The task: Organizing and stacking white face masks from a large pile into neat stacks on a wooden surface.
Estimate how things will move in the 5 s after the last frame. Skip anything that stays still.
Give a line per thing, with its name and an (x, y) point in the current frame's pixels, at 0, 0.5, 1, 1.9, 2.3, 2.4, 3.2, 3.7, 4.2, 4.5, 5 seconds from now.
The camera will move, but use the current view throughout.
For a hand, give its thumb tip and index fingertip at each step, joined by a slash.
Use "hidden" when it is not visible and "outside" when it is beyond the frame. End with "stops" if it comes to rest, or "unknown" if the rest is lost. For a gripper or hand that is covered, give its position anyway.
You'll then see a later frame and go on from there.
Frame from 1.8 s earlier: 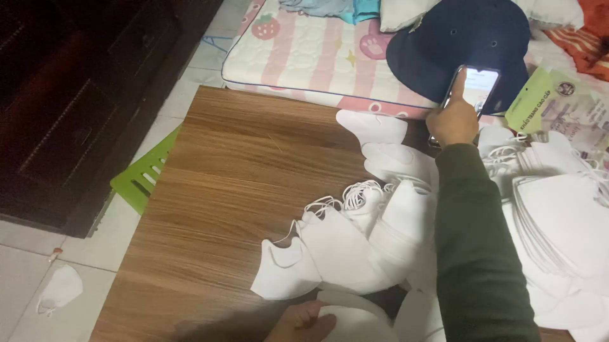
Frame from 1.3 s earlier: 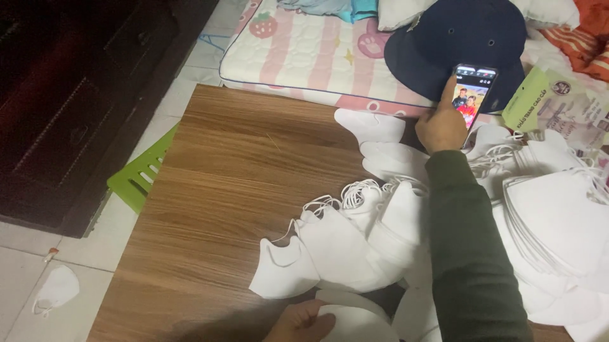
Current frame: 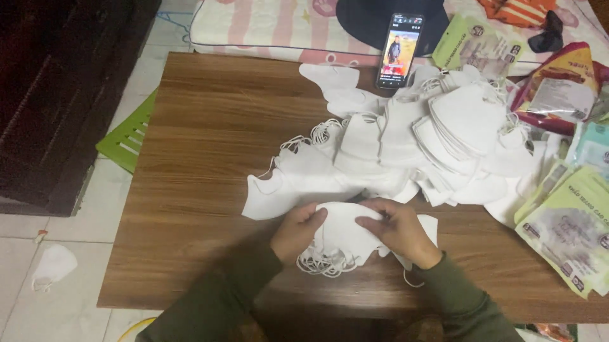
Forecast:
stack of white face masks: (343, 234) (347, 233) (352, 243) (344, 231) (315, 196) (318, 197) (326, 211) (330, 216) (333, 217) (331, 222) (349, 240)
stack of white face masks: hidden hidden hidden hidden (331, 249) (331, 250) (396, 238) stops
white face mask: hidden hidden hidden hidden hidden hidden hidden hidden (401, 227) (371, 237) (356, 247)
left hand: (327, 211)/(326, 211) (326, 207)/(336, 208) (330, 218)/(342, 215) (331, 216)/(337, 197) (292, 189)/(294, 180) (293, 189)/(296, 181) (304, 197)/(310, 190) (310, 201)/(316, 195) (312, 199)/(323, 199) (325, 208)/(335, 206) (335, 217)/(343, 216)
right hand: (358, 224)/(358, 209) (378, 220)/(378, 212) (377, 229)/(375, 229) (374, 223)/(368, 220) (333, 260)/(341, 219) (335, 260)/(340, 222) (401, 233)/(411, 199) (405, 232)/(411, 218) (417, 217)/(419, 211) (386, 224)/(389, 220) (370, 228)/(374, 225)

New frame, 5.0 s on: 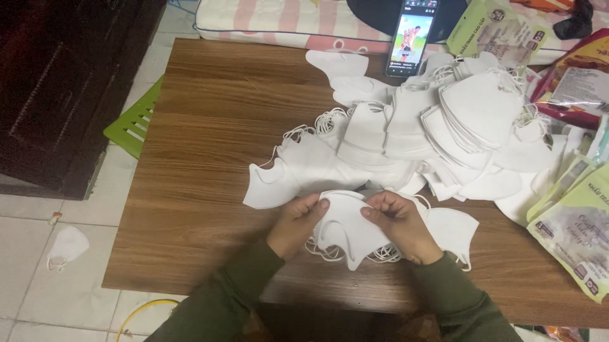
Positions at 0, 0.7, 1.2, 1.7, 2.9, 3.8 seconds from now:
stack of white face masks: (341, 223) (330, 210) (325, 205) (322, 204) (327, 206) (346, 233)
white face mask: hidden hidden hidden (391, 213) (380, 231) (353, 239)
left hand: (325, 201)/(334, 200) (313, 196)/(320, 186) (313, 195)/(320, 183) (307, 193)/(314, 184) (312, 193)/(320, 189) (338, 217)/(343, 213)
right hand: (361, 211)/(365, 208) (385, 213)/(389, 189) (390, 215)/(395, 196) (392, 204)/(400, 193) (385, 218)/(386, 210) (354, 220)/(355, 215)

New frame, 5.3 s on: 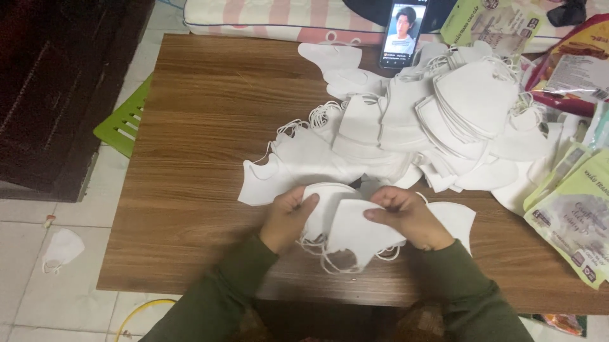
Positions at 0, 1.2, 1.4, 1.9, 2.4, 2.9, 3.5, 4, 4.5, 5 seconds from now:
stack of white face masks: (322, 207) (338, 220) (340, 218) (324, 204) (321, 203) (334, 220) (328, 208) (329, 207) (324, 208) (336, 221)
white face mask: hidden hidden hidden hidden (390, 204) (350, 229) hidden hidden hidden hidden
white face mask: hidden hidden hidden hidden hidden hidden hidden (386, 205) (367, 219) (352, 231)
left hand: (316, 197)/(322, 193) (325, 205)/(329, 195) (331, 213)/(333, 178) (311, 201)/(322, 192) (318, 199)/(321, 192) (333, 206)/(335, 203) (314, 192)/(317, 193) (313, 190)/(314, 191) (321, 194)/(326, 196) (333, 206)/(336, 205)
right hand: (369, 216)/(370, 206) (343, 229)/(351, 190) (347, 221)/(350, 203) (385, 206)/(386, 182) (398, 187)/(397, 180) (354, 210)/(354, 204) (382, 205)/(384, 181) (393, 193)/(391, 185) (372, 197)/(375, 194) (352, 207)/(356, 203)

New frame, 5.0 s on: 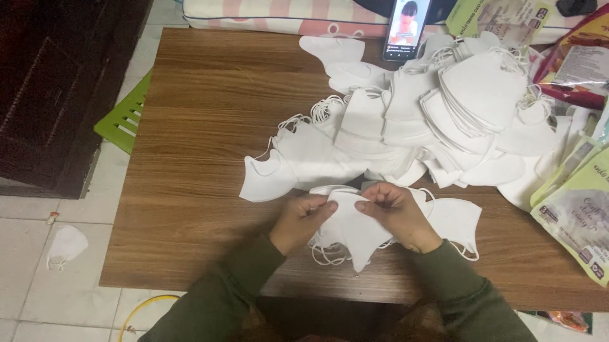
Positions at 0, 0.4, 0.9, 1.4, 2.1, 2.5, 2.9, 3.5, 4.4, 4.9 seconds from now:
stack of white face masks: (339, 220) (342, 214) (338, 211) (330, 201) (341, 220) (341, 221) (339, 212) (341, 215) stops
white face mask: hidden hidden hidden (399, 200) (357, 226) (355, 227) hidden hidden hidden hidden
left hand: (335, 205)/(338, 204) (324, 197)/(328, 199) (322, 194)/(325, 195) (313, 185)/(316, 187) (330, 203)/(336, 204) (335, 206)/(339, 205) (329, 203)/(328, 200) (324, 199)/(329, 201) (325, 201)/(329, 202) (331, 197)/(331, 197)
right hand: (354, 205)/(359, 201) (371, 198)/(375, 193) (389, 203)/(389, 184) (414, 181)/(416, 173) (357, 205)/(358, 199) (357, 206)/(357, 199) (395, 198)/(392, 181) (397, 195)/(393, 185) (399, 190)/(396, 190) (416, 176)/(414, 167)

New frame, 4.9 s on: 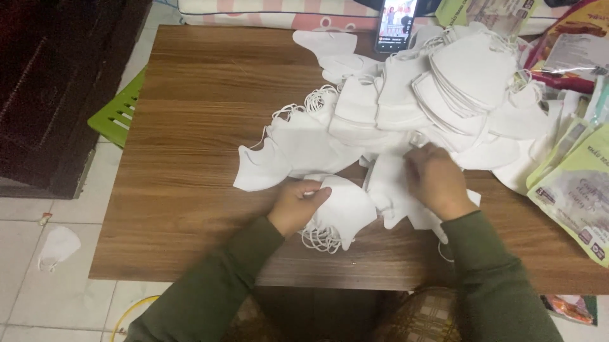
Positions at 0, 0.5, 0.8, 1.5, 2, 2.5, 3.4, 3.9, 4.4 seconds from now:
stack of white face masks: (343, 207) (334, 207) (345, 216) (359, 209) (344, 182) (341, 198) (350, 197) (347, 184) (338, 180)
white face mask: (392, 188) (384, 204) (369, 219) hidden hidden hidden hidden hidden hidden
white face mask: hidden hidden hidden (394, 193) (395, 182) (370, 193) (359, 197) hidden hidden
white face mask: hidden hidden hidden hidden hidden (408, 223) (408, 223) (402, 210) (391, 179)
left hand: (329, 188)/(328, 189) (329, 195)/(333, 161) (334, 193)/(344, 187) (352, 186)/(342, 185) (324, 163)/(326, 158) (333, 167)/(343, 162) (341, 175)/(346, 169) (325, 165)/(334, 160) (317, 158)/(323, 149)
right hand: (410, 168)/(408, 159) (402, 179)/(391, 175) (375, 192)/(369, 194) (398, 195)/(404, 171) (417, 167)/(413, 162) (393, 168)/(387, 165) (381, 173)/(378, 170) (392, 203)/(402, 182) (401, 171)/(403, 164)

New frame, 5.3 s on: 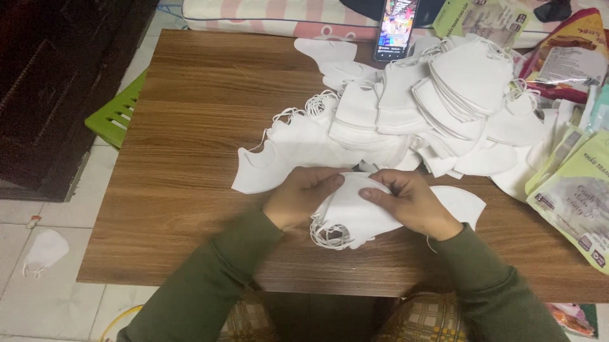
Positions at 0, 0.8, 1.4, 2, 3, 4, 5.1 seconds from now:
stack of white face masks: (354, 209) (348, 196) (327, 165) (335, 179) (330, 177) (340, 204) (344, 197)
stack of white face masks: hidden hidden (347, 218) (395, 207) (401, 216) stops
white face mask: hidden hidden hidden hidden (393, 189) (358, 209) hidden
left hand: (344, 179)/(351, 173) (334, 171)/(341, 154) (304, 148)/(306, 131) (315, 158)/(320, 145) (310, 155)/(316, 148) (334, 174)/(345, 170) (324, 179)/(342, 174)
right hand: (362, 195)/(361, 196) (353, 197)/(357, 176) (333, 223)/(348, 184) (414, 194)/(411, 179) (408, 165)/(408, 162) (369, 186)/(362, 180) (406, 182)/(405, 170)

